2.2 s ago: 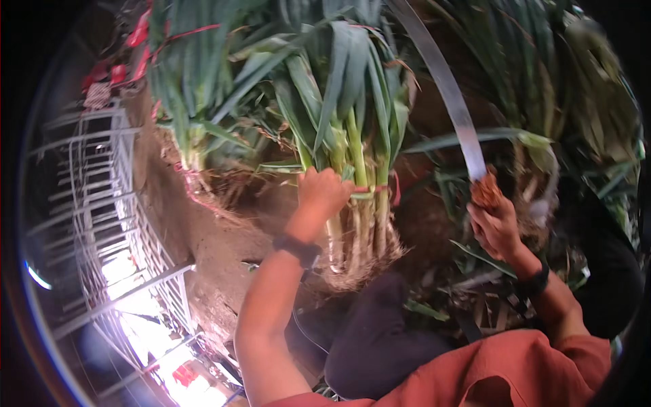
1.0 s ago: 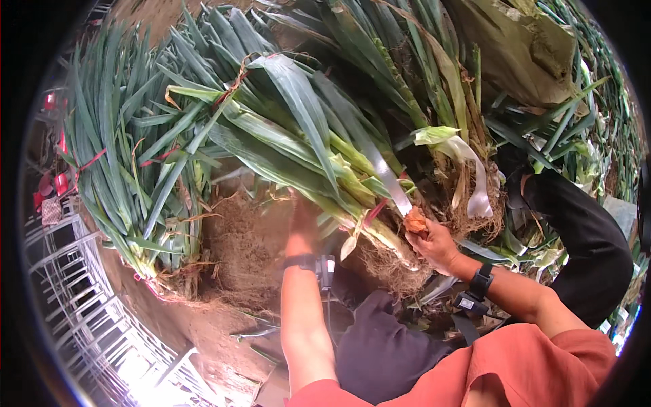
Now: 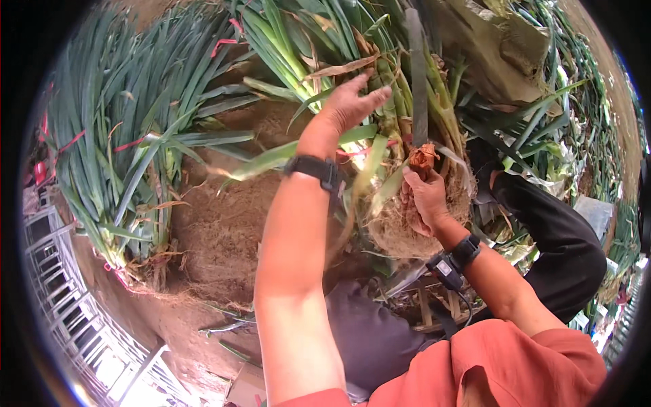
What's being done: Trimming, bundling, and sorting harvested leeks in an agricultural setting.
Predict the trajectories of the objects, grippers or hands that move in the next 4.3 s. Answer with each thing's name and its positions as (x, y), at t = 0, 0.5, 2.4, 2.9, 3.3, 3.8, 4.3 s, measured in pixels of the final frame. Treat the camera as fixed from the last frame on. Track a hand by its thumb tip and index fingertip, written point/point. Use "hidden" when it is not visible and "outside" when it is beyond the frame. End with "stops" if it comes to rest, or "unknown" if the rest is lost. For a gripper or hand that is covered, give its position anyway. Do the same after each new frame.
long knife with orange wrapped handle: (420, 117) (415, 116) (327, 195) (338, 179) (337, 179) (327, 169) (321, 90)
bundle of leeks: (341, 76) (306, 109) stops
red plastic tie: (361, 151) (337, 158) (278, 228) (286, 225) (292, 222) (253, 213) (214, 179)
left hand: (395, 91)/(369, 71) (321, 182)/(317, 174) (319, 188)/(327, 196) (328, 181)/(332, 193) (337, 193)/(335, 199) (228, 231)/(227, 226) (164, 161)/(172, 157)
right hand: (406, 168)/(407, 172) (408, 168)/(408, 173) (397, 253)/(393, 241) (386, 215)/(398, 208) (383, 222)/(394, 215) (387, 238)/(392, 229) (363, 161)/(361, 145)

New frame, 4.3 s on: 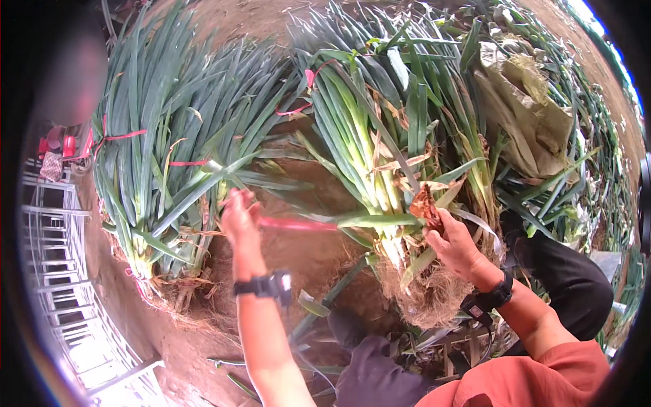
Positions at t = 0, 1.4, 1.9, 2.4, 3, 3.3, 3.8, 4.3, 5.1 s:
long knife with orange wrapped handle: (402, 163) (347, 138) (357, 168) (297, 277) (280, 345) (296, 333) (332, 302) (585, 260) (415, 101)
red plastic tie: (285, 223) (276, 114) (198, 194) outside outside outside hidden hidden hidden
red plastic tie: (310, 77) (302, 98) (185, 151) outside outside outside hidden hidden hidden
left hand: (232, 191)/(239, 190) (289, 112)/(290, 112) (122, 228)/(125, 228) unknown
right hand: (430, 229)/(428, 215) (385, 171)/(384, 173) (396, 201)/(395, 207) (357, 300)/(371, 302) (337, 370)/(351, 371) (356, 364)/(368, 366) (395, 339)/(403, 338) (581, 308)/(566, 303) (430, 92)/(427, 105)

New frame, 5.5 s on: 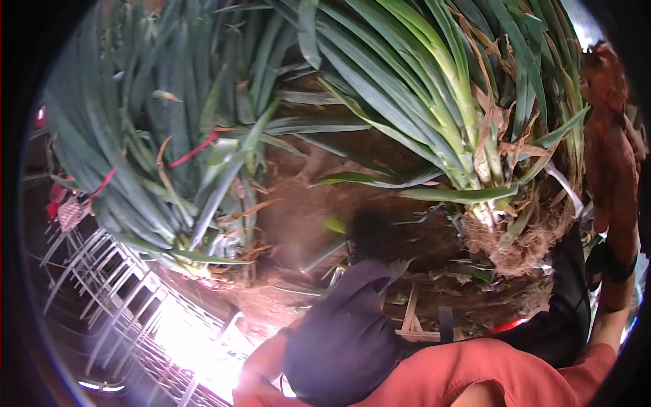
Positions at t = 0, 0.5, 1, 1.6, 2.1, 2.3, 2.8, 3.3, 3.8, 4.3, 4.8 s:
long knife with orange wrapped handle: (600, 71) hidden (599, 281) (497, 325) (561, 335) (604, 340) (576, 234) (345, 186) (301, 145) (287, 168) (292, 179)
bundle of leeks: (142, 173) (142, 173) (156, 180) (150, 187) (164, 104) (324, 17) (457, 51) (358, 63) (314, 59) (321, 75) (321, 75)
red plastic tie: (191, 153) (191, 153) (191, 153) (191, 153) (191, 153) (191, 153) (191, 153) (191, 153) (191, 153) (234, 93) (142, 208)
left hand: (341, 292)/(344, 293) (231, 267)/(228, 264) (195, 250)/(178, 241) (183, 246)/(179, 237) (144, 108)/(169, 94) (407, 28)/(424, 32) (434, 143)/(393, 84) (337, 114)/(265, 74) (318, 125)/(283, 101) (280, 112)/(271, 109) (222, 144)/(236, 167)
right hand: (615, 123)/(597, 110) (576, 342)/(585, 311) (528, 362)/(529, 343) (458, 386)/(450, 383) (495, 392)/(484, 381) (534, 390)/(527, 377) (516, 324)/(526, 297) (398, 302)/(396, 273) (343, 221)/(353, 207) (323, 238)/(330, 220) (333, 251)/(342, 241)

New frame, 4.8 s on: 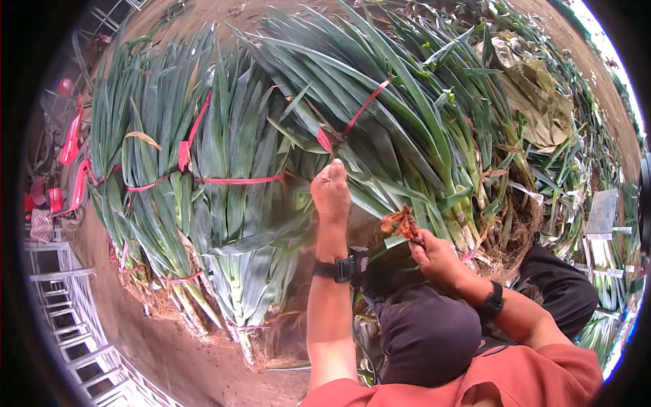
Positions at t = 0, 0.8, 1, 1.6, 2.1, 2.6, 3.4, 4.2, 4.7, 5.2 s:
long knife with orange wrapped handle: (376, 198) (374, 161) (486, 165) (479, 217) (495, 185) stops
bundle of leeks: (387, 142) (387, 142) (387, 142) (387, 142) (401, 196) (419, 196) (418, 194) (432, 234) stops
red plastic tie: (334, 140) (178, 211) (77, 193) (364, 247) (364, 228) (373, 224) (388, 218) (435, 160) (604, 175) outside
red plastic tie: (470, 254) (470, 254) (470, 254) (470, 254) (470, 254) (441, 266) (474, 266) (618, 275) hidden hidden
left hand: (338, 160)/(342, 181) (276, 226)/(275, 225) (320, 206)/(322, 205) (420, 274)/(409, 272) (418, 251)/(408, 249) (433, 249)/(426, 251) (435, 238)/(426, 242) (510, 213)/(499, 218) unknown
right hand: (414, 244)/(415, 240) (455, 224)/(449, 216) (519, 236)/(517, 232) (500, 281)/(497, 270) (481, 254)/(487, 247) (442, 269)/(440, 275) (474, 267)/(471, 274) (631, 256)/(620, 264) unknown

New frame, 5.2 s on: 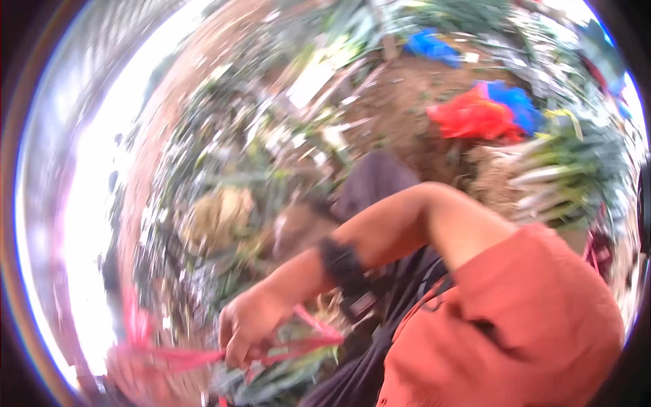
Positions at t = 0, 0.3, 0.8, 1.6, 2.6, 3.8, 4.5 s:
red plastic tie: (153, 351) (320, 311) (312, 257) (271, 291) (608, 188) (574, 274) (576, 292)
red plastic tie: (203, 356) (268, 306) (282, 228) (262, 284) (604, 191) (578, 276) (577, 298)
left hand: (133, 328)/(138, 318) (213, 324)/(212, 314) (295, 263)/(302, 249) (282, 308)/(288, 305) (301, 273)/(305, 266) (377, 292)/(373, 282) (398, 288)/(390, 276)
right hand: (239, 364)/(244, 360) (281, 301)/(283, 292) (240, 185)/(246, 192) (262, 291)/(268, 282) (630, 188)/(635, 176) (577, 300)/(577, 298) (574, 297)/(575, 297)

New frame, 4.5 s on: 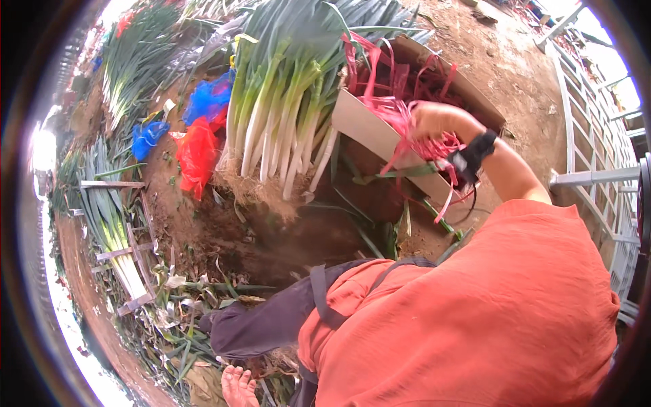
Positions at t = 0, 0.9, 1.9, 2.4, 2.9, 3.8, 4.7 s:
red plastic tie: (412, 132) (438, 155) hidden hidden hidden hidden hidden
red plastic tie: (417, 137) (440, 160) hidden hidden hidden hidden hidden
red plastic bag: (198, 153) (198, 153) (198, 153) (198, 153) (192, 206) (175, 222) (167, 54)
blue mesh bag with yellow drawstring: (209, 99) (209, 99) (209, 99) (209, 99) (189, 162) (245, 198) (183, 40)
left hand: (230, 377)/(231, 367) (230, 369)/(233, 363) (230, 341)/(236, 339) (217, 253)/(224, 254) (189, 209)/(201, 199) (172, 233)/(185, 222) (254, 403)/(256, 396)
right hand: (414, 140)/(418, 136) (446, 155)/(450, 146) (277, 103)/(265, 79) (231, 122)/(218, 101) (212, 185)/(208, 188) (170, 209)/(174, 214) (160, 278)/(156, 275)

